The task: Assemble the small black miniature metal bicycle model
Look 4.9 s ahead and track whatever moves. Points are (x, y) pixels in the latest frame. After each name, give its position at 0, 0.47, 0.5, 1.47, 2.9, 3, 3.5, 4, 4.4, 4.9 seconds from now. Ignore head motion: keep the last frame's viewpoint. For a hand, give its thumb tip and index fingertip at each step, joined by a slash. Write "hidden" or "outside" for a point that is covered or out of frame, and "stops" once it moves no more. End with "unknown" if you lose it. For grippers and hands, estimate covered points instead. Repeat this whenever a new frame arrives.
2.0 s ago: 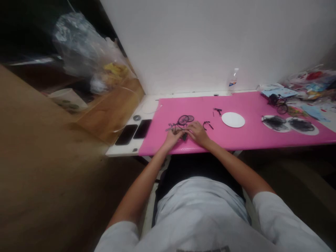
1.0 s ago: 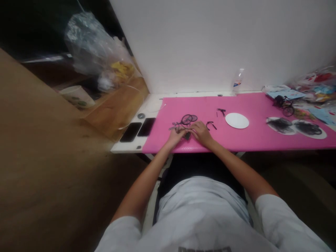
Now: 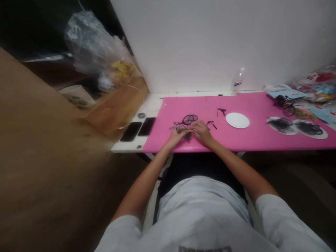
tiny black screwdriver: (215, 127) (215, 127) (215, 127) (215, 127) (213, 120) (213, 119) (193, 126) stops

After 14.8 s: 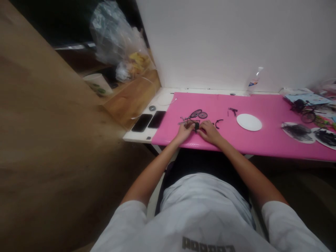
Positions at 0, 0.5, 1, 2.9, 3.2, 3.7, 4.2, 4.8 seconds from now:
left hand: (196, 123)/(197, 123) (196, 123)/(195, 121) (197, 124)/(195, 119) (193, 121)/(191, 119) (195, 123)/(193, 120) (198, 126)/(198, 122) (199, 128)/(200, 124) (200, 128)/(201, 126)
right hand: (198, 131)/(199, 131) (198, 130)/(199, 131) (200, 127)/(200, 129) (213, 123)/(213, 126) (213, 121)/(211, 122) (202, 124)/(200, 123) (203, 124)/(199, 127) (200, 126)/(197, 129)

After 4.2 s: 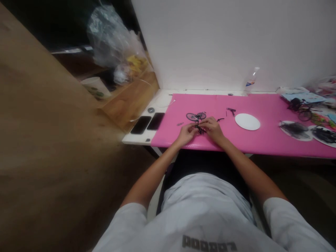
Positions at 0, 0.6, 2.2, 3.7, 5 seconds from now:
black miniature bicycle model: (197, 122) (198, 122) (196, 123) (184, 117) (187, 118)
left hand: (198, 129)/(199, 124) (199, 129)/(200, 126) (196, 127)/(196, 124) (187, 119)/(187, 120) (189, 121)/(188, 120)
right hand: (202, 124)/(198, 127) (199, 127)/(196, 129) (216, 124)/(216, 125) (197, 134)/(195, 123) (200, 131)/(197, 121)

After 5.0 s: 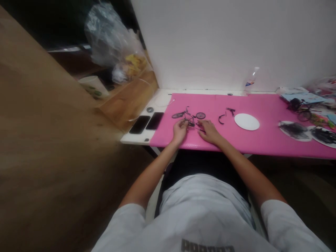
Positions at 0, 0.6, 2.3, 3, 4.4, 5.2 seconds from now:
right hand: (199, 131)/(197, 121) (200, 132)/(197, 120) (205, 125)/(201, 122) (204, 129)/(200, 128) (199, 130)/(198, 131) (200, 129)/(199, 130)

